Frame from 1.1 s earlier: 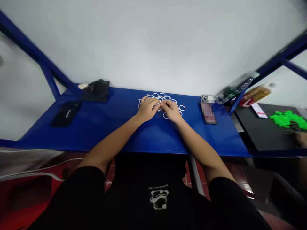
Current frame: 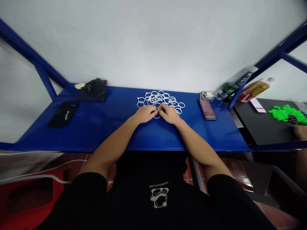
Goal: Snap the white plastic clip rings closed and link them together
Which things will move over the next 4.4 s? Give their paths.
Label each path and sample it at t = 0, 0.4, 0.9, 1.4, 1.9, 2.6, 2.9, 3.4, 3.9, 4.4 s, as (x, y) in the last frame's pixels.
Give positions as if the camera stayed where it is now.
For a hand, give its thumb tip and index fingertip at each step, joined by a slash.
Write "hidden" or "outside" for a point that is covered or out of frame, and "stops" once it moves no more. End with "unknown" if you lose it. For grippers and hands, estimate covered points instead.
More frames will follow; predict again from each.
white plastic clip ring: (157, 114) (157, 115) (155, 116) (155, 122) stops
white plastic clip ring: hidden hidden hidden (165, 106) (165, 106) (157, 108) (156, 110) (157, 109) stops
left hand: (156, 112)/(154, 115) (158, 114)/(155, 117) (157, 113)/(158, 113) (157, 116)/(159, 118) (157, 114)/(159, 112) (157, 109)/(158, 105) (155, 107)/(154, 111) (157, 108)/(158, 109) (156, 107)/(156, 109) (157, 109)/(157, 111)
right hand: (159, 111)/(157, 111) (160, 113)/(158, 115) (164, 110)/(160, 104) (170, 107)/(165, 104) (167, 109)/(165, 108) (160, 110)/(159, 110) (158, 113)/(157, 110) (159, 110)/(160, 112) stops

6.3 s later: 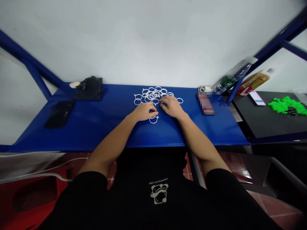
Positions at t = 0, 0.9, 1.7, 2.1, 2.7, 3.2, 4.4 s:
white plastic clip ring: hidden (165, 104) (165, 104) (165, 104) (165, 104) (165, 104) (156, 103)
left hand: (157, 112)/(157, 112) (157, 112)/(158, 110) (157, 112)/(158, 110) (157, 112)/(158, 110) (157, 112)/(158, 110) (157, 112)/(158, 110) (154, 103)/(154, 106)
right hand: (162, 104)/(158, 102) (178, 95)/(186, 89) (176, 95)/(185, 90) (176, 95)/(185, 90) (176, 95)/(187, 88) (174, 93)/(180, 86) (156, 103)/(156, 102)

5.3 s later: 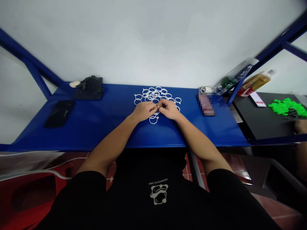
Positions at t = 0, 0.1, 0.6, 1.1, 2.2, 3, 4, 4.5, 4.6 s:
white plastic clip ring: (156, 110) (156, 110) (155, 112) (156, 116) stops
white plastic clip ring: (175, 111) (175, 111) (175, 111) (174, 111) (161, 107) (158, 108) (155, 117) stops
white plastic clip ring: hidden hidden hidden hidden hidden hidden (173, 112) (161, 106) (159, 107)
left hand: (156, 108)/(153, 111) (156, 109)/(154, 111) (155, 108)/(155, 111) (158, 112)/(161, 111) (158, 109)/(158, 108) (158, 107)/(156, 110) (158, 117)/(150, 117) (157, 109)/(159, 102) (157, 109)/(159, 107)
right hand: (159, 108)/(159, 108) (159, 108)/(159, 108) (171, 102)/(166, 98) (170, 109)/(167, 105) (159, 106)/(159, 105) (160, 107)/(157, 107) (168, 113)/(168, 109) (165, 108)/(163, 107) (161, 110)/(160, 109)

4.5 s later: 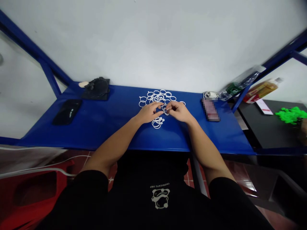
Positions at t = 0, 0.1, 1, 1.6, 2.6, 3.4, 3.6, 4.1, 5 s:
white plastic clip ring: (165, 109) (163, 109) (158, 112) (156, 115) (155, 116) (155, 116) (155, 116) (155, 116) hidden
white plastic clip ring: (182, 104) (182, 104) (182, 103) (175, 102) (174, 103) (172, 120) stops
white plastic clip ring: (142, 104) (142, 104) (142, 104) (142, 104) (144, 103) (146, 102) (148, 102) (149, 103) (155, 113)
left hand: (161, 111)/(163, 105) (161, 111)/(163, 109) (162, 113)/(158, 115) (162, 112)/(162, 113) (147, 100)/(145, 98) (148, 106)/(150, 106) (150, 102)/(152, 103) (149, 104)/(152, 104) (158, 113)/(164, 109)
right hand: (169, 111)/(167, 110) (166, 113)/(165, 112) (185, 105)/(179, 99) (176, 103)/(172, 102) (179, 103)/(174, 103) (172, 112)/(167, 112) (168, 112)/(166, 110) (170, 110)/(166, 107) (171, 105)/(169, 103)

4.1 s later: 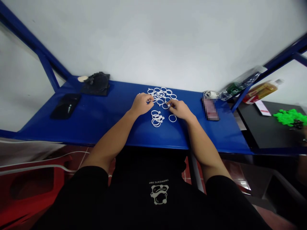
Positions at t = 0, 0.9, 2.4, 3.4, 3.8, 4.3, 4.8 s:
white plastic clip ring: (150, 101) (156, 111) hidden hidden (152, 113) stops
white plastic clip ring: (144, 96) (144, 96) (144, 96) (144, 96) (144, 96) (149, 96) (151, 97)
white plastic clip ring: (166, 105) (166, 105) (163, 113) stops
left hand: (150, 102)/(153, 102) (158, 111)/(165, 108) (158, 106)/(163, 104) (161, 107)/(163, 105) (141, 97)/(144, 92) (146, 97)/(149, 96) (150, 96)/(153, 98)
right hand: (171, 108)/(167, 106) (172, 103)/(170, 102) (169, 112)/(166, 114) (179, 106)/(174, 102) (175, 109)/(169, 102) (173, 106)/(170, 106) (174, 107)/(169, 106)

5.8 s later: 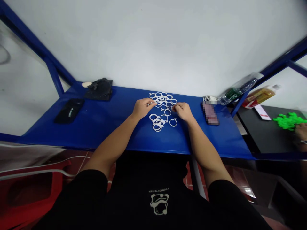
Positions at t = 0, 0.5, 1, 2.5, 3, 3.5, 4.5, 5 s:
white plastic clip ring: (152, 103) (153, 102) (154, 102) (156, 111) hidden hidden hidden hidden
white plastic clip ring: (173, 108) (166, 111) (164, 117) hidden hidden hidden hidden hidden
white plastic clip ring: (167, 112) (167, 112) (167, 112) (171, 106) (169, 104) stops
left hand: (155, 103)/(153, 103) (152, 102)/(156, 100) (152, 104)/(157, 102) (160, 110)/(159, 112) (163, 113)/(164, 112) (163, 115)/(161, 111) (156, 105)/(156, 107) (154, 101)/(153, 92)
right hand: (175, 107)/(171, 111) (171, 114)/(165, 111) (170, 110)/(167, 109) (173, 105)/(171, 103) (172, 104)/(172, 104) (170, 106)/(169, 105) (174, 105)/(169, 105) (175, 106)/(169, 107)

